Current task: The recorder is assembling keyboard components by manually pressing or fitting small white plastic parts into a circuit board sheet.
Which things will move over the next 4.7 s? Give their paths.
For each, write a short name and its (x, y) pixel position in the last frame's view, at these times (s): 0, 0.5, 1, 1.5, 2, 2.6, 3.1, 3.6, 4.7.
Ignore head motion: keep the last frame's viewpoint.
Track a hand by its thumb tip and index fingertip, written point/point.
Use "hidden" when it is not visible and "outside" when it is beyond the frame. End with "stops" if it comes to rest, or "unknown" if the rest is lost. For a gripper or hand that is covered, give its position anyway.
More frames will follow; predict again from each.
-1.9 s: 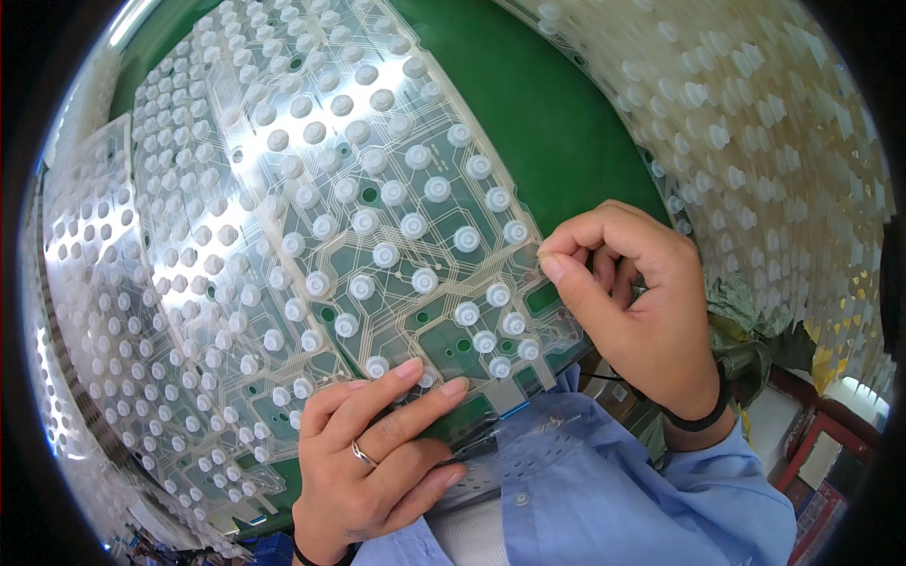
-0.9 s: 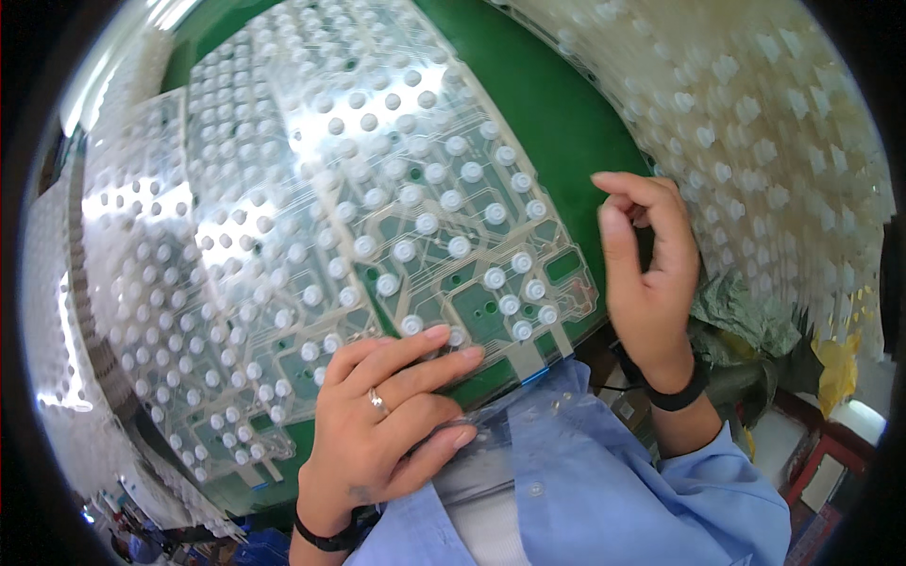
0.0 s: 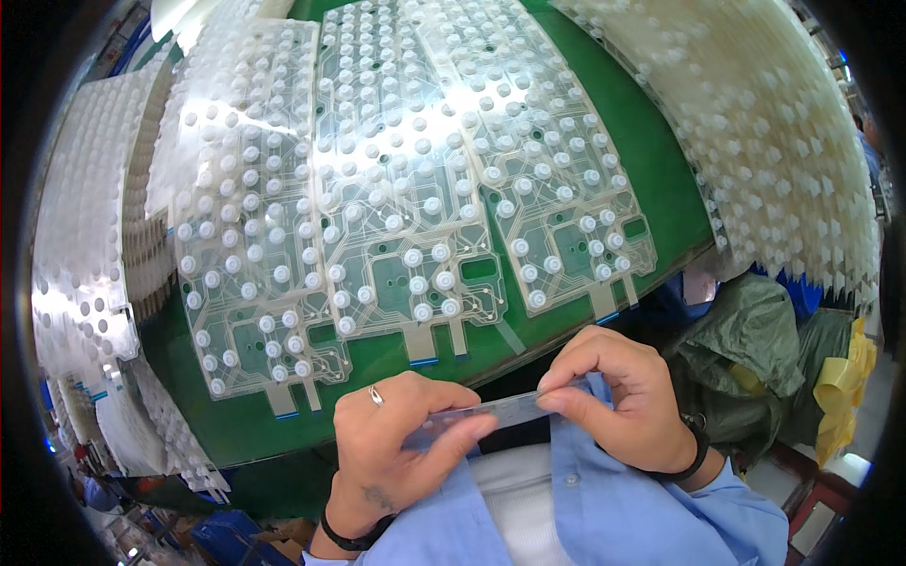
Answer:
clear keyboard membrane sheet with white domes: (396, 170) (396, 170) (396, 170) (441, 176) (435, 184) (438, 182) (441, 180) (439, 178) (437, 198)
transparent sticker backing film: (498, 413) (498, 415) (461, 414) (518, 415) (511, 414) (520, 413) (527, 412) (528, 420) (518, 421)
left hand: (488, 418)/(466, 405) (481, 430)/(450, 417) (442, 416)/(415, 405) (502, 429)/(472, 413) (496, 432)/(465, 413) unknown
right hand: (545, 403)/(543, 388) (555, 393)/(550, 367) (568, 347)/(570, 333) (619, 263)/(621, 249) (560, 252)/(561, 250) (564, 254)/(565, 252) (562, 255)/(563, 251) (582, 262)/(595, 210) (599, 339)/(599, 327)

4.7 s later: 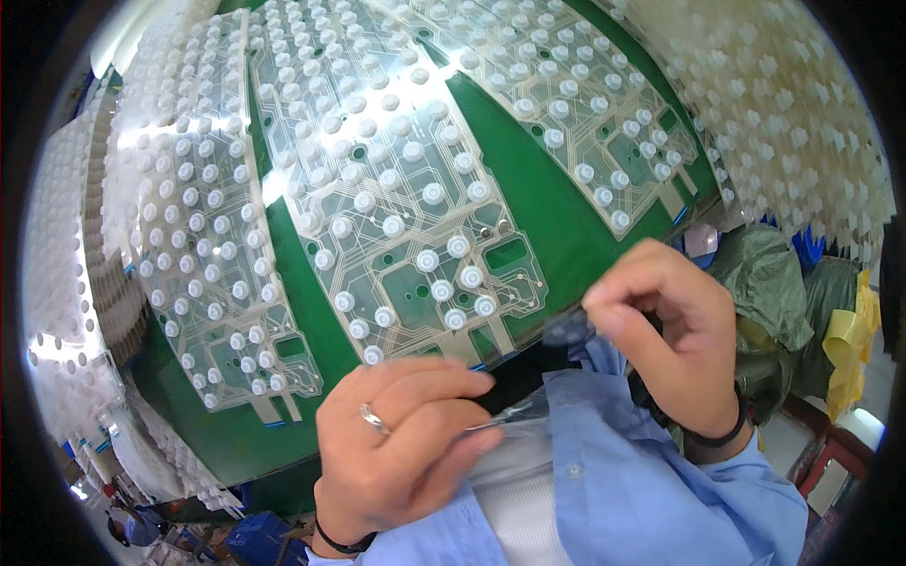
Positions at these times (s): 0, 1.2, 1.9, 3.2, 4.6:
clear keyboard membrane sheet with white domes: (385, 177) (390, 183) (388, 179) (484, 54) (532, 80)
clear keyboard membrane sheet with white domes: (195, 212) (195, 212) (195, 212) (286, 166) (317, 190)
transparent sticker backing film: (510, 422) (525, 407) (523, 400) (433, 429) (465, 412)
left hand: (488, 423)/(469, 416) (499, 412)/(479, 403) (492, 418)/(471, 409) (398, 432)/(378, 415) (441, 422)/(413, 416)
right hand: (597, 324)/(595, 311) (549, 278)/(543, 268) (596, 256)/(606, 197) (693, 230)/(637, 175) (509, 268)/(506, 257)

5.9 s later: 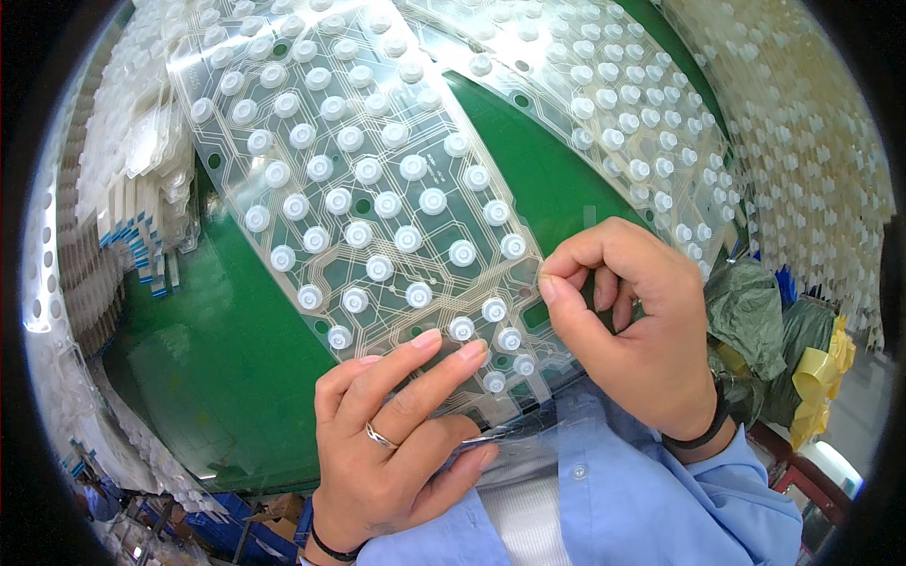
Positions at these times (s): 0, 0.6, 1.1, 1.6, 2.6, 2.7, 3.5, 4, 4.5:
clear keyboard membrane sheet with white domes: (602, 99) (602, 99) (602, 99) (602, 99) (602, 99) (602, 99) (602, 99) (602, 99) (527, 86)
clear keyboard membrane sheet with white domes: (368, 177) (366, 192) (374, 193) (382, 204) (375, 216) (374, 216) (397, 215) (543, 38) (536, 84)
transparent sticker backing film: (517, 439) (500, 451) (533, 447) (553, 423) (546, 430) (546, 431) (476, 516) (530, 498) (580, 462)
left hand: (479, 452)/(451, 441) (475, 446)/(444, 437) (486, 453)/(460, 460) (525, 440)/(499, 438) (518, 450)/(489, 446) (518, 449)/(489, 446) (475, 522)/(455, 510) (498, 509)/(479, 493) (546, 476)/(528, 467)
right hand: (552, 285)/(555, 278) (559, 417)/(569, 367) (560, 464)/(564, 462) (595, 329)/(590, 316) (581, 328)/(579, 318) (581, 330)/(580, 319) (543, 423)/(550, 420) (736, 174)/(716, 144) (729, 184)/(709, 161)

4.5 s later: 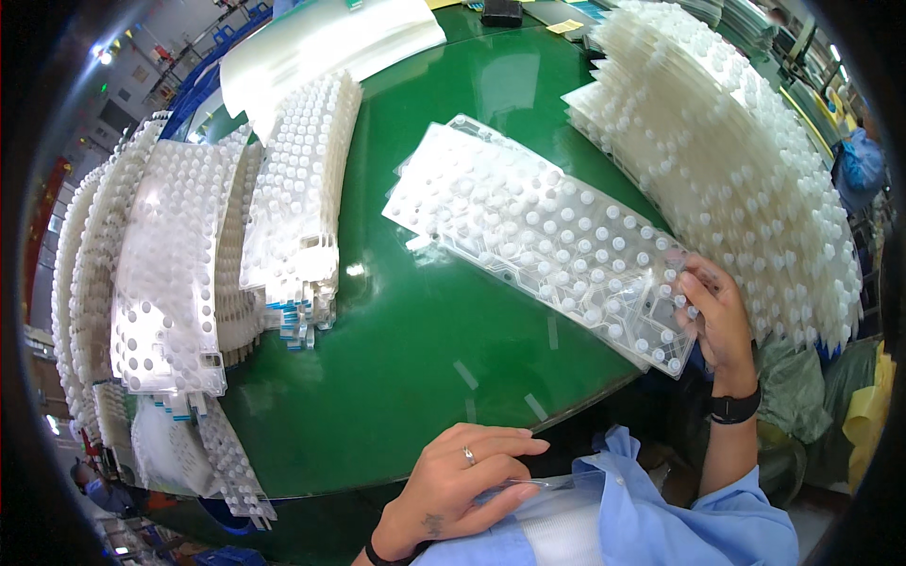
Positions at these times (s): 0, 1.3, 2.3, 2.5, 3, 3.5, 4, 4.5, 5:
clear keyboard membrane sheet with white domes: (531, 241) (538, 344) hidden hidden hidden hidden hidden hidden hidden
clear keyboard membrane sheet with white domes: (545, 233) (538, 334) hidden hidden hidden hidden hidden hidden hidden
clear keyboard membrane sheet with white domes: (300, 184) (300, 184) (300, 184) (300, 184) (293, 196) (309, 321) (390, 255) (352, 296) (479, 271)
clear keyboard membrane sheet with white domes: hidden hidden hidden hidden hidden (326, 311) (411, 249) (370, 306) (370, 306)
clear keyboard membrane sheet with white domes: hidden hidden hidden hidden hidden (321, 319) (327, 321) (293, 318) (293, 318)
transparent sticker backing film: (555, 484) (548, 487) (472, 462) (475, 461) (479, 459) (486, 552) (456, 467) (386, 502) (451, 484)
left hand: (527, 489)/(517, 485) (522, 478)/(508, 465) (441, 454)/(433, 450) (444, 453)/(438, 448) (452, 449)/(445, 444) (449, 551)/(440, 538) (424, 460)/(412, 454) (343, 491)/(345, 481) (425, 484)/(416, 473)
right hand: (684, 274)/(669, 261) (651, 416)/(654, 367) (378, 379)/(355, 327) (258, 293)/(254, 253) (270, 183)/(278, 178) (384, 461)/(361, 437) (497, 401)/(456, 370) (454, 415)/(429, 389) (542, 403)/(514, 381)

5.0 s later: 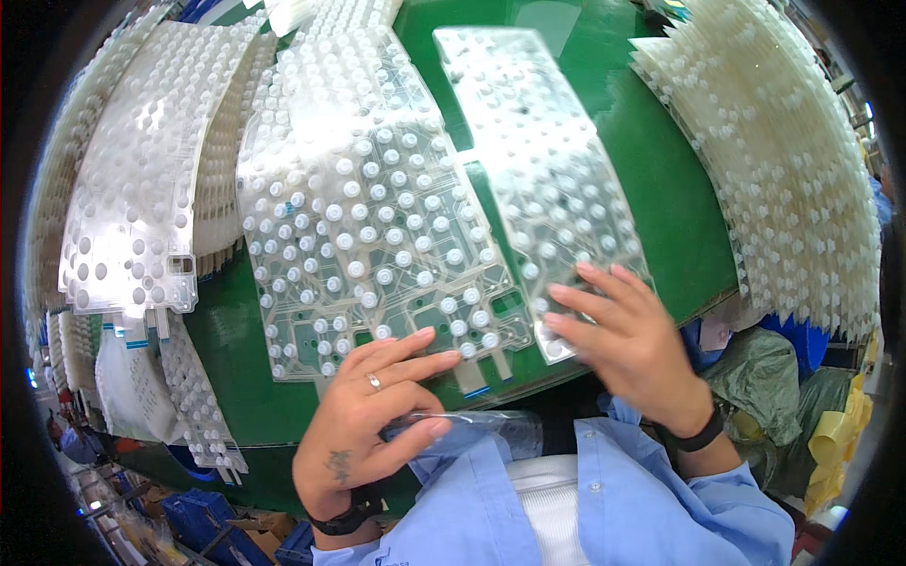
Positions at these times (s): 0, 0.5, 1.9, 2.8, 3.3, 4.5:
clear keyboard membrane sheet with white domes: (549, 177) (552, 200) (557, 197) (554, 201) (556, 204) (556, 215)
transparent sticker backing film: (474, 432) (569, 417) (606, 403) (607, 403) (614, 400) (627, 388)
left hand: (444, 431)/(432, 417) (554, 431)/(528, 413) (577, 420)/(550, 401) (575, 413)/(556, 392) (600, 421)/(575, 409) (606, 407)/(574, 394)
right hand: (586, 342)/(563, 312) (564, 423)/(558, 389) (641, 279)/(642, 277) (635, 296)/(646, 254) (619, 396)/(620, 369) (673, 295)/(665, 291)

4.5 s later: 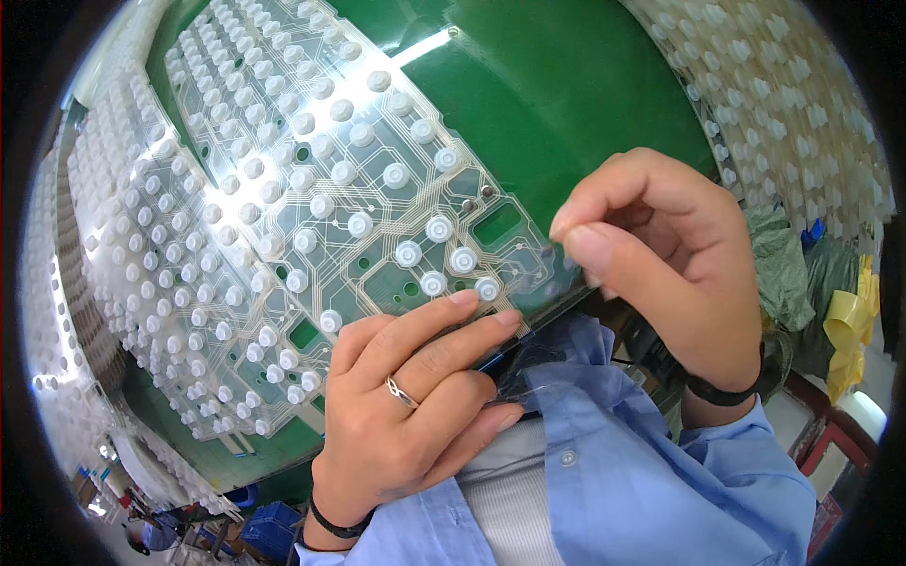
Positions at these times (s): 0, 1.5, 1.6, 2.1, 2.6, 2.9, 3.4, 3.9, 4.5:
clear keyboard membrane sheet with white domes: (340, 163) (341, 164) (341, 161) (346, 167) (320, 95) (300, 96) (360, 29) (293, 64) (293, 64)
transparent sticker backing film: (545, 375) (542, 371) (544, 370) (551, 374) (554, 460) (152, 559) hidden hidden hidden
transparent sticker backing film with dotted patches: hidden hidden hidden hidden (148, 489) (148, 489) (160, 434) (154, 461) (473, 402)
left hand: (515, 409)/(461, 402) (519, 414)/(462, 403) (517, 412)/(462, 401) (516, 405)/(469, 398) (478, 487)/(448, 457) outside/(169, 560) (164, 459)/(160, 459) (161, 488)/(159, 482) (381, 451)/(345, 413)
right hand: (575, 241)/(562, 232) (553, 243)/(550, 237) (553, 242)/(550, 236) (565, 252)/(567, 227) (575, 200)/(545, 177) (450, 269)/(425, 152) (497, 174)/(485, 86) (391, 405)/(353, 343) (432, 443)/(390, 412)

